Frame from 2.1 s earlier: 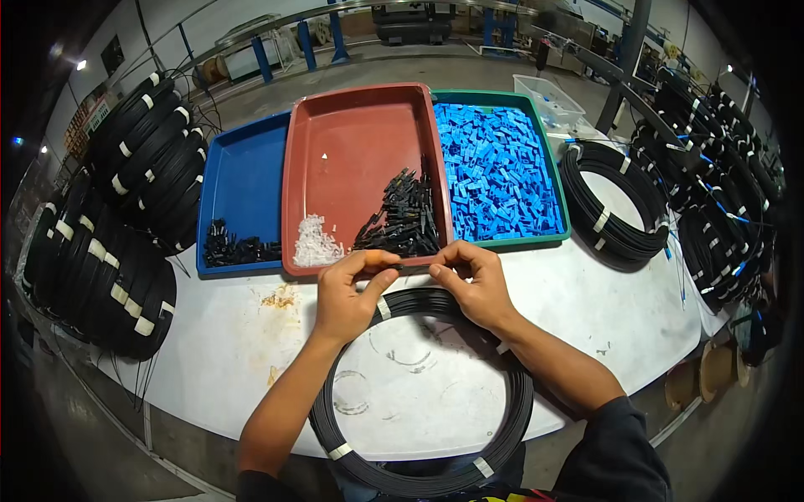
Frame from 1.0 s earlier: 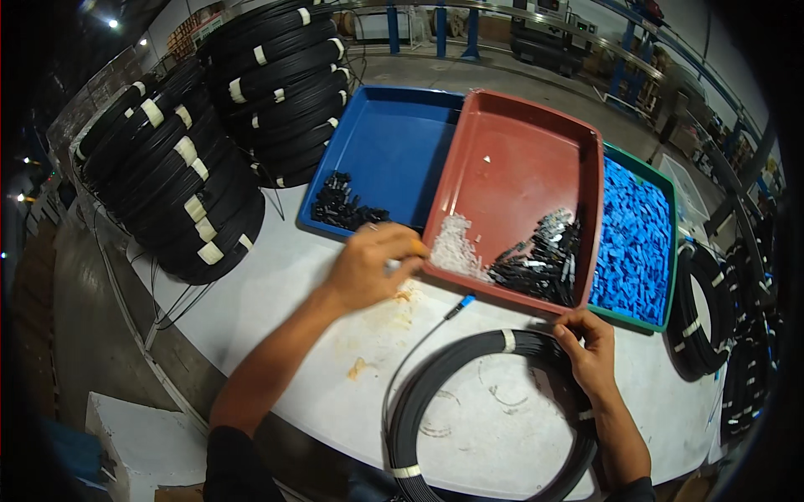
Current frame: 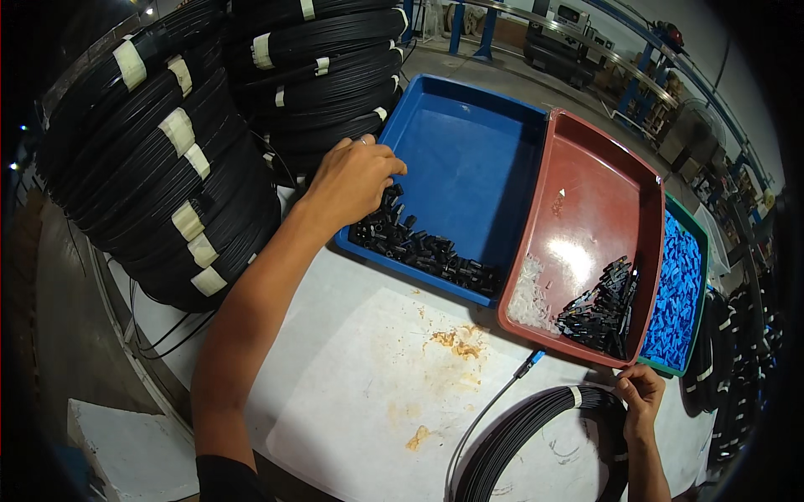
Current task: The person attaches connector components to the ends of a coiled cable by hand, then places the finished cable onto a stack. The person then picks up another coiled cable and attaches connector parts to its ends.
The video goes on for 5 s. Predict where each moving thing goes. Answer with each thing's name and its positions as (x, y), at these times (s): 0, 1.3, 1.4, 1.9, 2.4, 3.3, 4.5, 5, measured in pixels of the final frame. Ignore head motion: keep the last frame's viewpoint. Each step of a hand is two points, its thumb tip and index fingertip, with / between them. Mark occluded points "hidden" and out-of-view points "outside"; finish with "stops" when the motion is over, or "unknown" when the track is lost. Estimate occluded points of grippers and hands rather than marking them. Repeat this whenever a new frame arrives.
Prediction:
coiled black cable with white tape bands: (546, 464) (543, 477) (552, 478) (560, 474) (559, 475) (560, 476) (551, 483) (553, 481)
small black connector boot: hidden (581, 360) (583, 363) (588, 373) (592, 376) (596, 374) hidden hidden
left hand: (390, 179)/(399, 174) (578, 370)/(582, 353) (578, 370)/(583, 354) (582, 382)/(586, 366) (586, 384)/(593, 370) (581, 397)/(593, 372) (568, 391)/(561, 391) (566, 347)/(570, 336)
right hand: (619, 382)/(621, 381) (608, 375)/(605, 374) (616, 377)/(613, 374) (617, 384)/(615, 379) (615, 386)/(616, 383) (606, 391)/(612, 376) (595, 414)/(593, 407) (595, 415)/(593, 406)

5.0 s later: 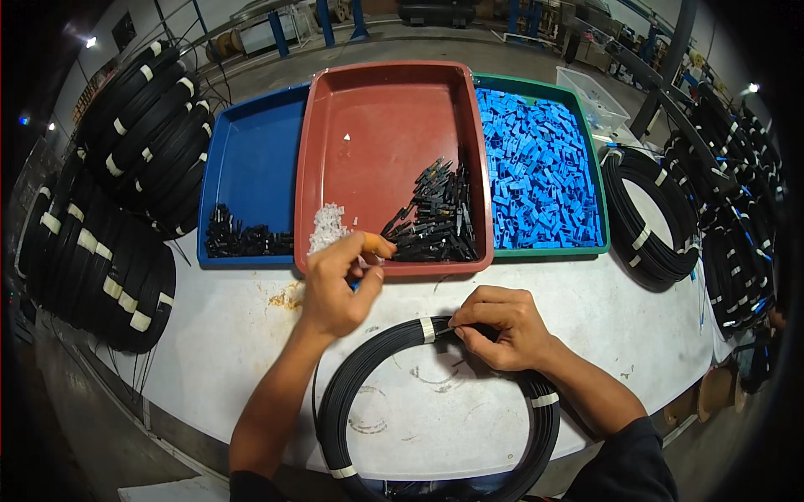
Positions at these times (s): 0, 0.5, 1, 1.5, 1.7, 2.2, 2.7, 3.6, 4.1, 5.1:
long black connector body: hidden hidden hidden (401, 229) (419, 279) (427, 313) stops
left hand: (374, 271)/(381, 259) (417, 250)/(424, 238) (414, 248)/(420, 238) (418, 241)/(409, 222) (417, 285)/(403, 271) (428, 322)/(424, 305) (425, 312)/(439, 290) (426, 314)/(420, 280) (426, 313)/(423, 283) (428, 318)/(429, 291)
right hand: (464, 331)/(455, 322) (464, 336)/(456, 328) (464, 335)/(456, 328) (464, 316)/(458, 307) (462, 312)/(456, 300) (459, 331)/(449, 320) (459, 325)/(452, 316) (462, 318)/(456, 305) (460, 309)/(460, 299) (460, 316)/(457, 303)

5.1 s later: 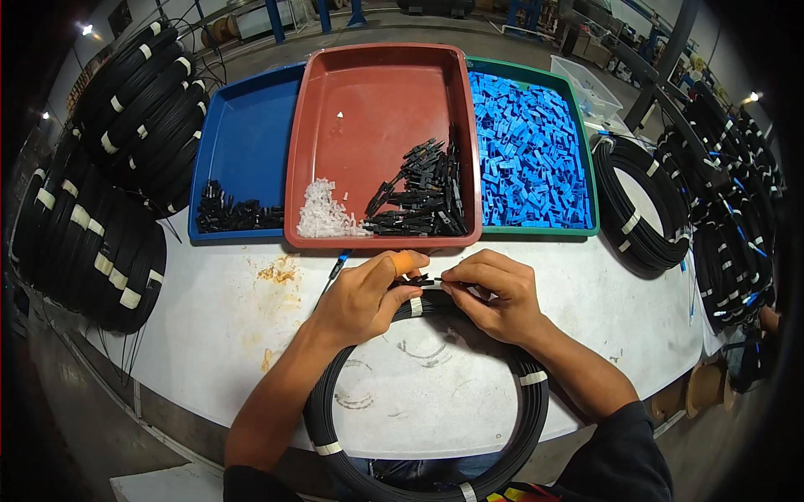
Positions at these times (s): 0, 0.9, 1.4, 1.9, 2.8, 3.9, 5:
long black connector body: (418, 281) (421, 290) (427, 292) (418, 293) (428, 301) (434, 297) (433, 295)
left hand: (417, 291)/(419, 263) (423, 299)/(423, 275) (424, 301)/(422, 288) (421, 302)/(418, 286) (426, 311)/(421, 295) (423, 308)/(418, 308) (421, 305)/(420, 305)
right hand: (449, 289)/(446, 276) (444, 297)/(448, 286) (442, 300)/(444, 289) (461, 297)/(452, 280) (446, 308)/(442, 294) (442, 303)/(445, 291) (441, 302)/(445, 289)

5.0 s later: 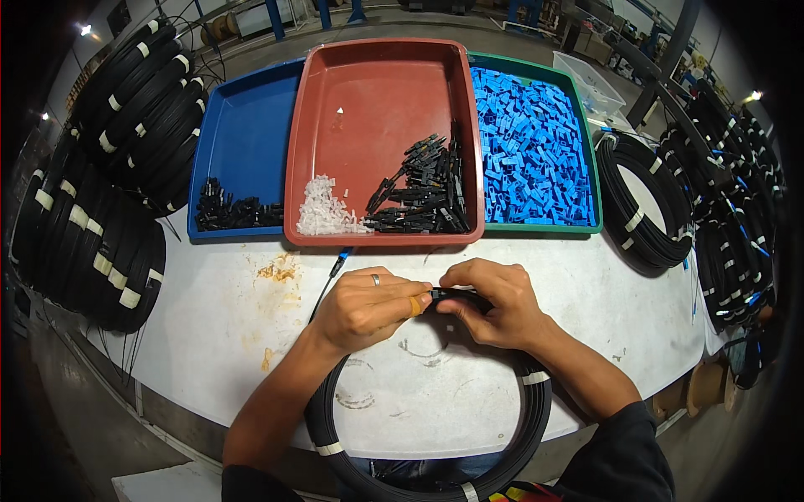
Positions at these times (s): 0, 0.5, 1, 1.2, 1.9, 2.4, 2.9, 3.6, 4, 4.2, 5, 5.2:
long black connector body: (435, 294) (438, 293) (438, 291) (430, 285) (424, 287) (419, 289) (420, 290) (434, 294) (436, 296) (436, 296) (428, 275) (433, 270)
left hand: (423, 303)/(422, 304) (427, 305)/(422, 302) (429, 303)/(426, 298) (420, 295)/(416, 259) (417, 292)/(402, 243) (416, 295)/(403, 245) (362, 227)/(365, 200) (351, 210)/(354, 200) (345, 216)/(349, 213) (335, 203)/(337, 199) (397, 245)/(396, 233) (396, 262)/(391, 250)
right hand: (443, 301)/(447, 288) (443, 302)/(451, 290) (451, 297)/(449, 289) (460, 295)/(446, 284) (456, 296)/(436, 277) (458, 304)/(431, 289) (458, 300)/(431, 286) (463, 303)/(444, 287) unknown

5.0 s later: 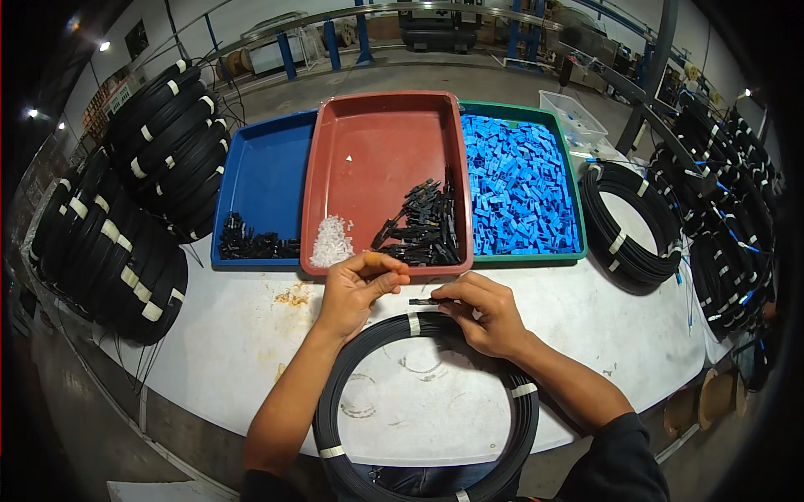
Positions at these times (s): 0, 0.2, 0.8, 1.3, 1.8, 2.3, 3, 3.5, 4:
long black connector body: (425, 301) (429, 296) (428, 299) (428, 301) (429, 307) (432, 317) stops
small translucent white cap: hidden (399, 287) (408, 298) (412, 299) hidden hidden hidden hidden hidden
left hand: (398, 276)/(397, 265) (397, 289)/(393, 280) (407, 302)/(403, 291) (408, 304)/(402, 300) (414, 311)/(411, 301) (419, 330)/(419, 308) (419, 330)/(419, 315) (420, 331)/(417, 316) (421, 345)/(413, 317)
right hand: (445, 308)/(436, 296) (448, 304)/(441, 290) (449, 307)/(441, 293) (447, 310)/(443, 297) (450, 310)/(444, 298) (455, 313)/(446, 304) (456, 320)/(445, 313) (453, 320)/(446, 314) (440, 326)/(436, 315)

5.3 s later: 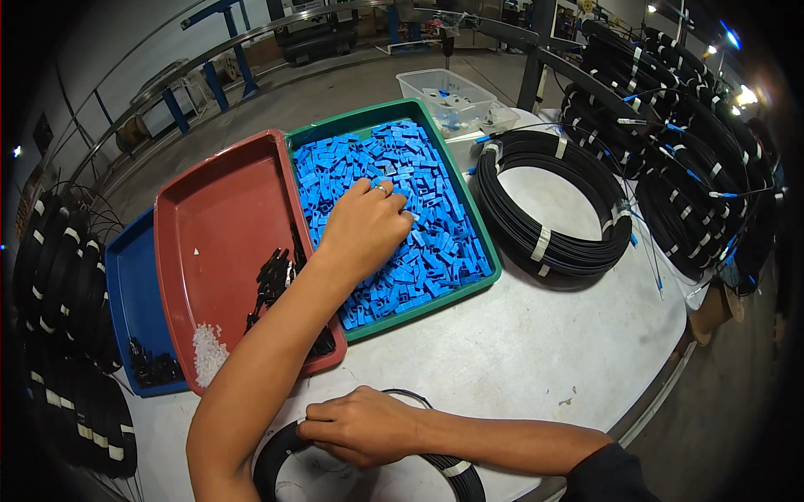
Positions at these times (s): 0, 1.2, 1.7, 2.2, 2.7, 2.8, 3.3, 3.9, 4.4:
coiled black cable with white tape bands: (367, 471) outside stops
blue connector housing: hidden (291, 416) (280, 420) (285, 427) (280, 420) (281, 420) (282, 418) (281, 412) (274, 407)
left hand: (388, 225)/(402, 218) (311, 424)/(303, 410) (306, 423)/(294, 414) (305, 424)/(298, 420) (304, 419)/(294, 415) (305, 420)/(294, 414) (309, 422)/(295, 413) (303, 416)/(293, 405) (286, 407)/(273, 402)
right hand: (327, 445)/(314, 434) (345, 408)/(323, 411) (349, 418)/(316, 417) (360, 425)/(313, 422) (342, 424)/(313, 416) (344, 423)/(309, 416) (349, 422)/(309, 417) (347, 414)/(308, 409) (345, 406)/(310, 401)

